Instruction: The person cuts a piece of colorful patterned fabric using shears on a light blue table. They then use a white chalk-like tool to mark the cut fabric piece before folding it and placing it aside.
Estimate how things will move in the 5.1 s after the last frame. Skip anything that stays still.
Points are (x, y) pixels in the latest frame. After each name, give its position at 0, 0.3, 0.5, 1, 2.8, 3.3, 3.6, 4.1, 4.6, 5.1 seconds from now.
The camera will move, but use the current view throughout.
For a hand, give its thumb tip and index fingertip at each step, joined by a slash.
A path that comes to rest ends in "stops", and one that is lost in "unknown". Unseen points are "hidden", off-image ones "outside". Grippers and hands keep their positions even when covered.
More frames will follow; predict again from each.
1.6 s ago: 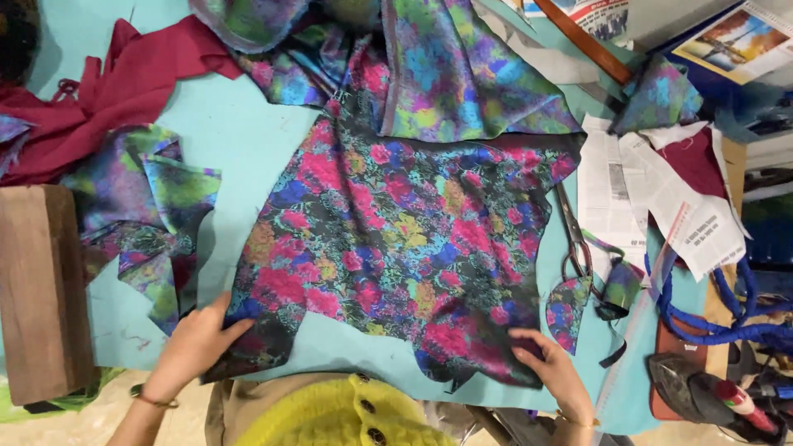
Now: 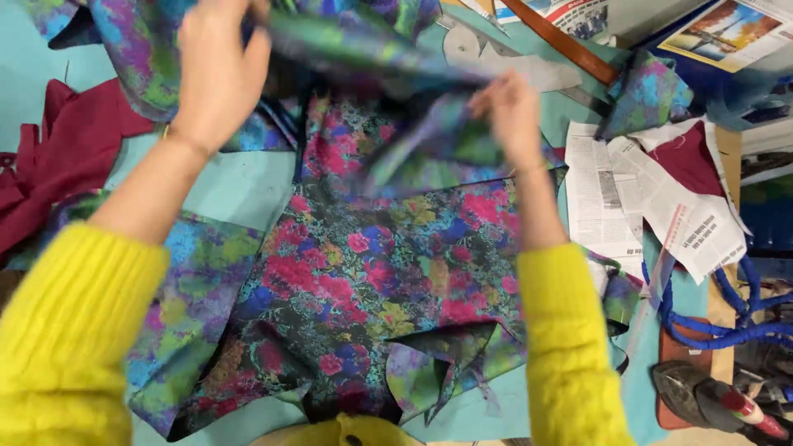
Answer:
large colorful floral fabric: (384, 211) (394, 194) (385, 193) (405, 209) (316, 263) (324, 35) (334, 77) (350, 150) (354, 208) (351, 208)
right hand: (498, 91)/(489, 89) (591, 24)/(612, 12) (509, 123)/(549, 84) (480, 350)/(475, 338) (727, 359)/(730, 341) outside unknown

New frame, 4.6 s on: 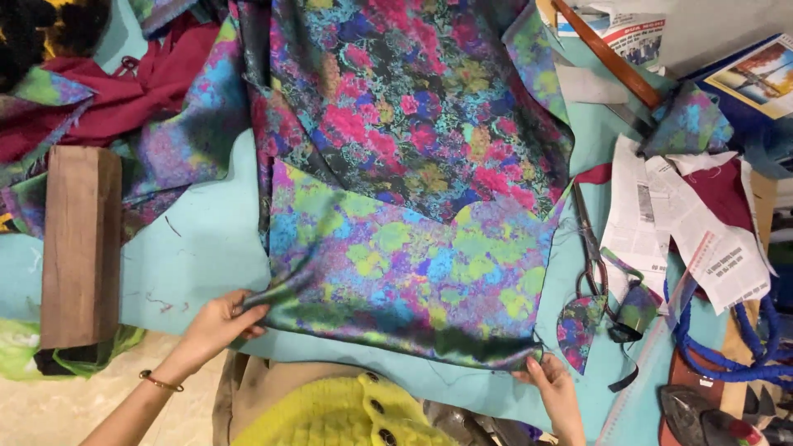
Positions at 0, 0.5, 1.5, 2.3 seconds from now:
large colorful floral fabric: (403, 173) (402, 170) (387, 163) (360, 177)
left hand: (266, 307)/(262, 309) (288, 200)/(256, 182) (329, 169)/(333, 133) (388, 331)/(401, 300)
right hand: (530, 357)/(543, 368) (533, 307)/(543, 294) (437, 218)/(452, 210) (352, 241)/(353, 193)

